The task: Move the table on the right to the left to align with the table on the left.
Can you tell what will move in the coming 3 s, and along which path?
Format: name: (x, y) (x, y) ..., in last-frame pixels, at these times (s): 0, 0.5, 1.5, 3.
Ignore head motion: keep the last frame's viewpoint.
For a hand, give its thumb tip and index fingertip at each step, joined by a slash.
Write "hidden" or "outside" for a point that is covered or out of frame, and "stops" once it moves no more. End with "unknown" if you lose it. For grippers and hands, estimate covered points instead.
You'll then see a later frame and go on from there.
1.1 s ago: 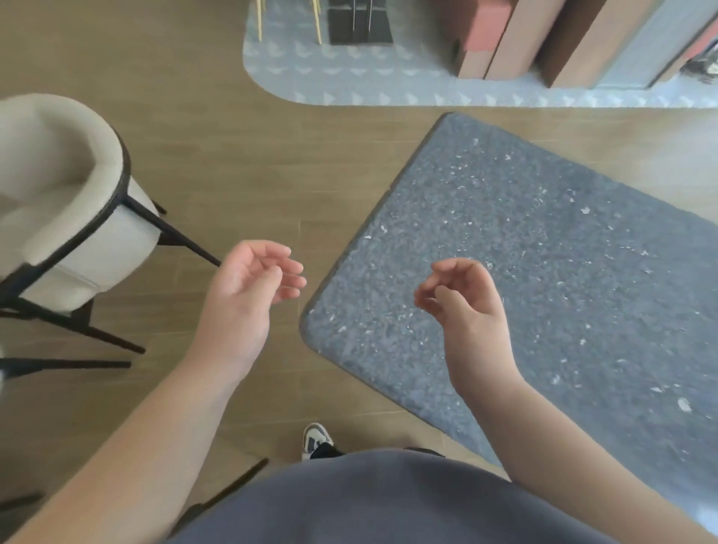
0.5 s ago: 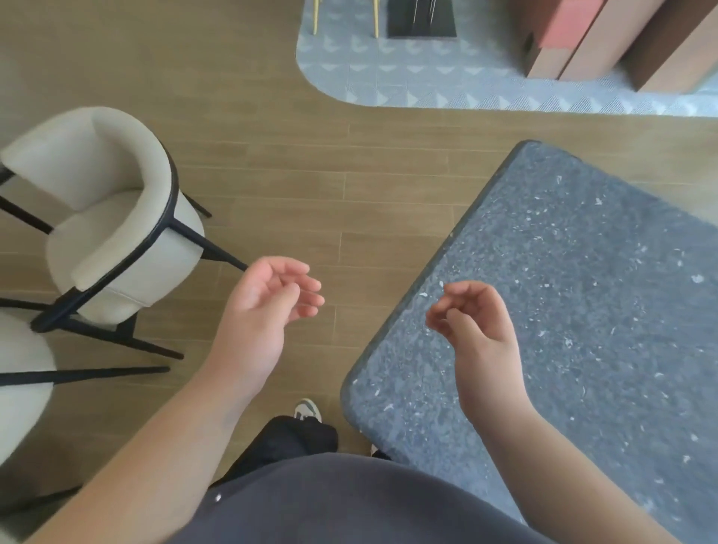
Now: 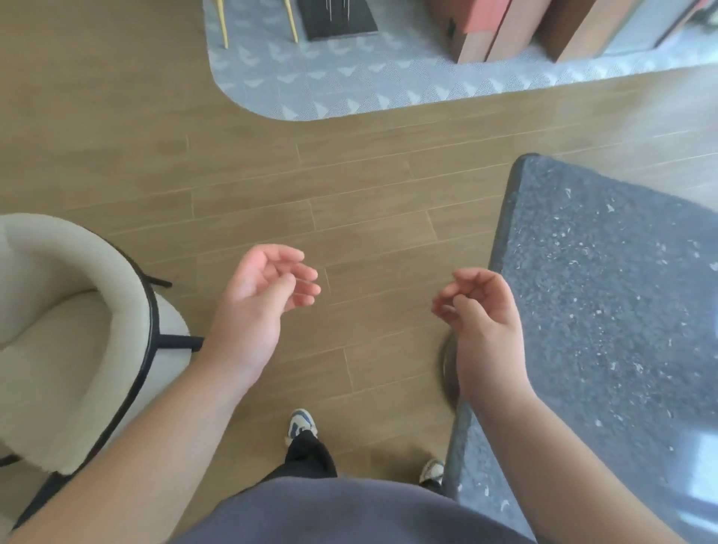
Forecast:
left hand: (283, 280)/(301, 263) (380, 130)/(396, 118) outside outside
right hand: (457, 306)/(451, 280) (497, 202)/(501, 173) outside outside

